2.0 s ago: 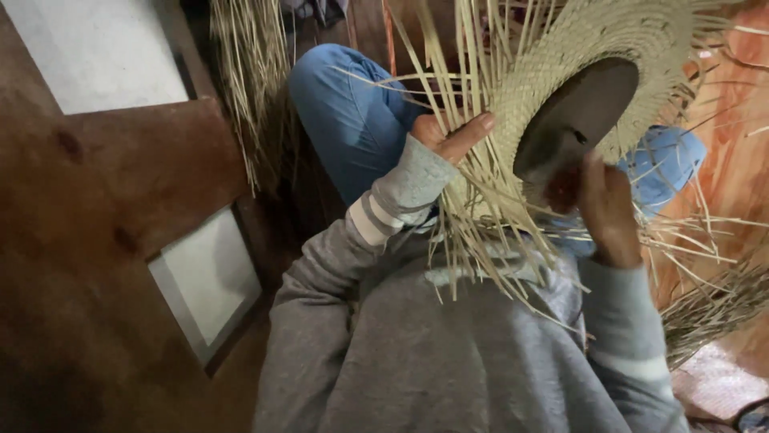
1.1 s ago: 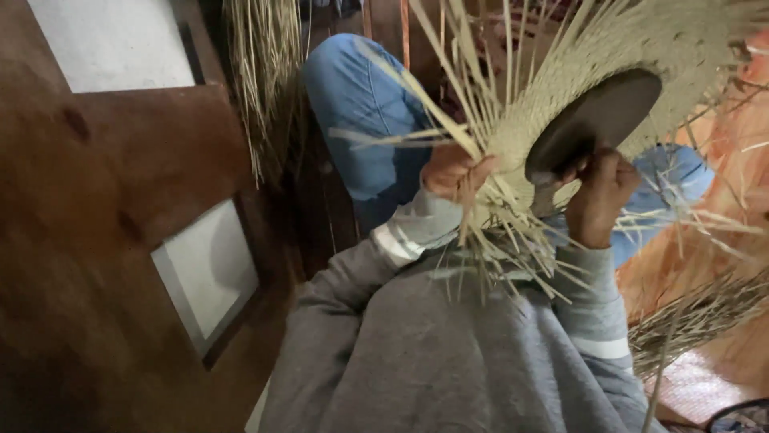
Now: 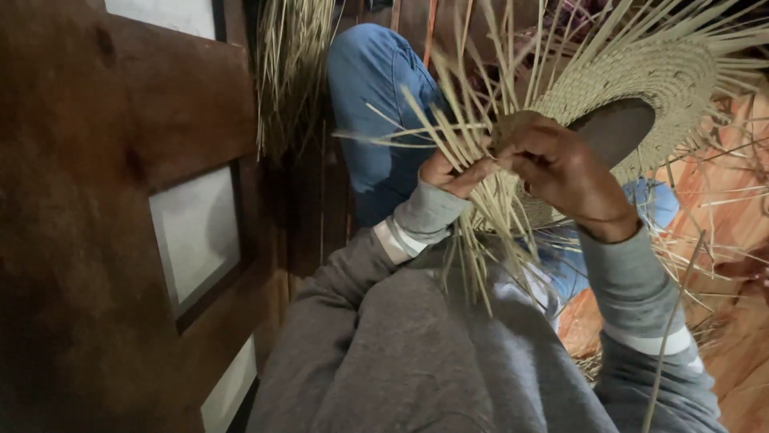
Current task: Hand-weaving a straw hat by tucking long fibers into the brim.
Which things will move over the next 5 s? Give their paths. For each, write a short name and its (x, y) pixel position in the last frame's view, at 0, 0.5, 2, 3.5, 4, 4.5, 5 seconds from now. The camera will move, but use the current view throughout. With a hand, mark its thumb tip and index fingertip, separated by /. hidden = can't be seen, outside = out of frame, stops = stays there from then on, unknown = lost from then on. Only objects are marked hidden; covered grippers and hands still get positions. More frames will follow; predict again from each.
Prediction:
unfinished straw hat with dark wooden form: (598, 144) (593, 136) (589, 131) (581, 130) (577, 125) stops
left hand: (476, 171)/(481, 124) (480, 182)/(468, 138) (443, 174)/(451, 162) (452, 177)/(469, 170) (452, 167)/(465, 160) (450, 172)/(455, 158) (453, 179)/(465, 167)
right hand: (493, 157)/(486, 146) (434, 290)/(424, 277) (492, 168)/(513, 163) (533, 177)/(524, 180) (528, 168)/(518, 158) (501, 163)/(523, 149) (460, 174)/(453, 150)

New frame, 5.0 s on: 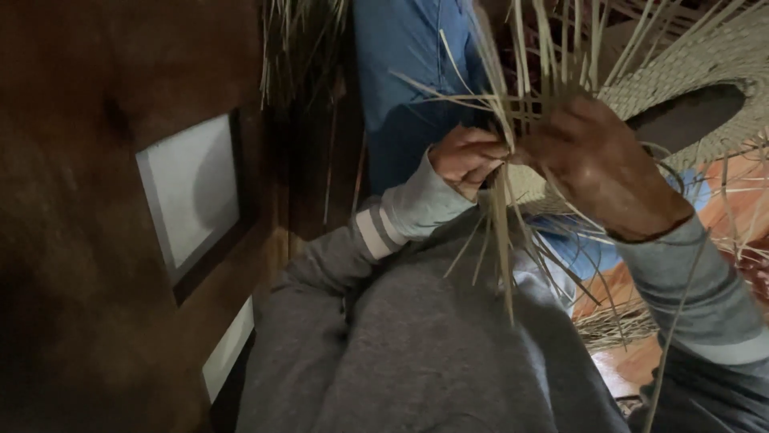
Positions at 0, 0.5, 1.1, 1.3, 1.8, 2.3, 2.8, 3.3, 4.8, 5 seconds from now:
unfinished straw hat with dark wooden form: (670, 123) (675, 126) (683, 125) (685, 127) (690, 126) (687, 124) (690, 125) (696, 124) (676, 120) (693, 128)
left hand: (494, 162)/(511, 150) (511, 168)/(505, 158) (514, 166)/(517, 159) (501, 163)/(528, 147) (517, 158)/(518, 157) (523, 144)/(534, 138) (531, 144)/(540, 136) (542, 142)/(519, 152) (505, 123)/(493, 116) (531, 135)/(496, 131)
right hand: (517, 166)/(513, 136) (531, 156)/(511, 147) (528, 126)/(524, 117) (529, 137)/(543, 122) (573, 132)/(538, 141) (560, 129)/(546, 139) (548, 131)/(562, 127) (595, 99)/(566, 125) (591, 117)/(610, 118) (601, 87)/(594, 107)

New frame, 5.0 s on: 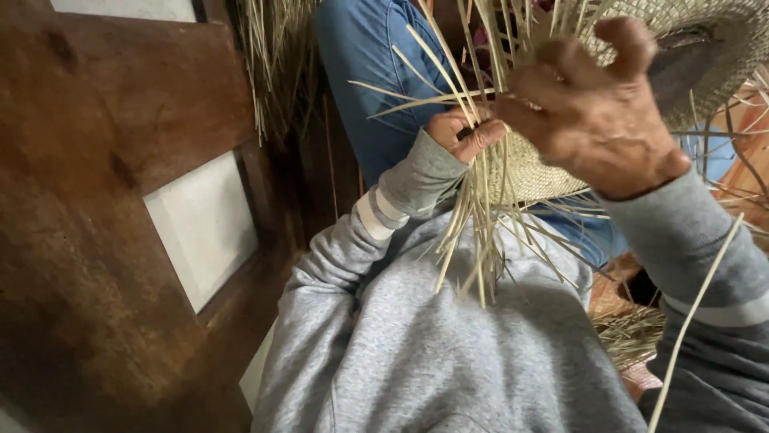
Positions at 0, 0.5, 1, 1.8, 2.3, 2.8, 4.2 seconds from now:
unfinished straw hat with dark wooden form: (639, 87) (636, 93) (647, 95) (654, 95) (645, 92) stops
left hand: (498, 124)/(464, 126) (505, 129)/(504, 114) (504, 129)/(452, 142) (507, 124)/(507, 119) (506, 115)/(508, 110) (508, 119)/(502, 99) (470, 136)/(474, 128)
right hand: (520, 66)/(516, 85) (496, 96)/(486, 100) (537, 132)/(537, 115) (501, 82)/(506, 82) (529, 131)/(520, 132) (518, 119)/(512, 98) (521, 139)/(519, 120)

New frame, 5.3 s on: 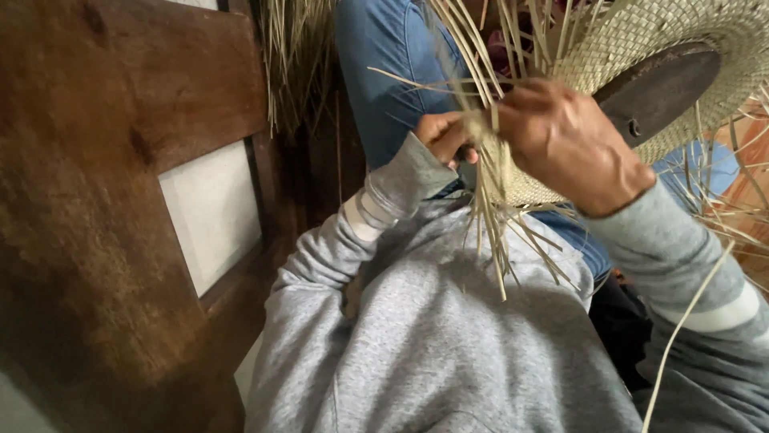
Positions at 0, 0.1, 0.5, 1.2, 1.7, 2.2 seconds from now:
left hand: (477, 118)/(486, 138) (481, 123)/(488, 135) (494, 131)/(473, 148) (493, 134)/(480, 142) (495, 122)/(497, 130) (511, 124)/(496, 132)
right hand: (519, 111)/(492, 125) (498, 131)/(484, 134) (505, 74)/(492, 88) (515, 101)/(502, 107) (527, 117)/(503, 119) (552, 110)/(538, 115)

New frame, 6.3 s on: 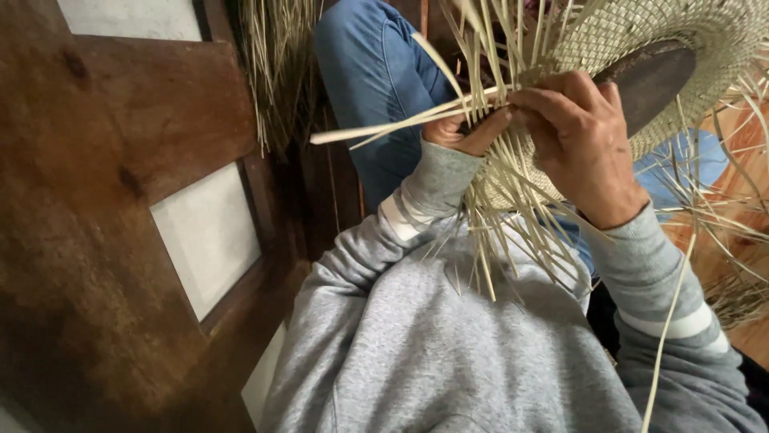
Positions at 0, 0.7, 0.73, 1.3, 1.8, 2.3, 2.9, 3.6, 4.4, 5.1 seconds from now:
left hand: (510, 119)/(500, 100) (508, 119)/(497, 105) (508, 118)/(486, 99) (488, 103)/(503, 86) (496, 123)/(494, 97) (443, 145)/(446, 143) (429, 152)/(435, 155) (420, 148)/(420, 145) (463, 132)/(463, 129) (466, 139)/(462, 144)
right hand: (517, 110)/(515, 95) (523, 114)/(518, 102) (523, 117)/(522, 108) (648, 205)/(617, 225) (525, 150)/(633, 116) (471, 193)/(461, 189) (479, 219)/(464, 217) (500, 272)/(501, 257) (577, 157)/(589, 136) (472, 136)/(493, 103)

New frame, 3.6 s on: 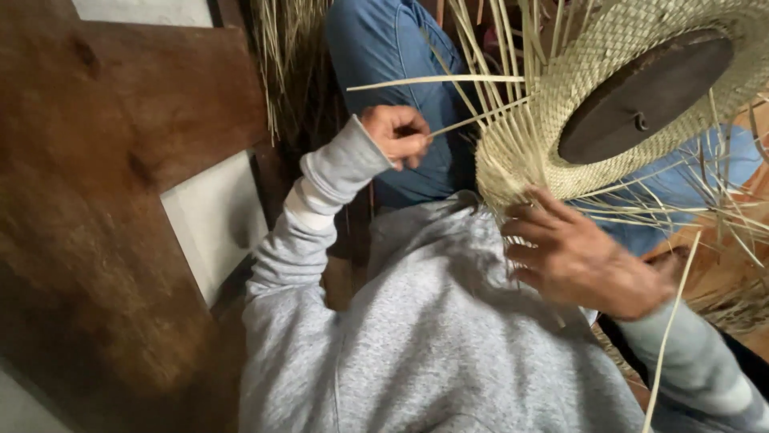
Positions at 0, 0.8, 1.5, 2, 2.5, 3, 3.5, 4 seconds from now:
left hand: (429, 141)/(429, 138) (473, 126)/(474, 123) (477, 134)/(472, 139) (473, 128)/(480, 116) (480, 140)/(482, 144) (478, 129)/(477, 133) (489, 120)/(499, 120) (499, 119)/(478, 131)
right hand: (506, 272)/(509, 257) (594, 155)/(609, 134) (483, 130)/(507, 96) (490, 108)/(495, 102) (489, 96)/(483, 103) (498, 115)/(511, 124) (500, 95)/(508, 102) (502, 96)/(504, 100)

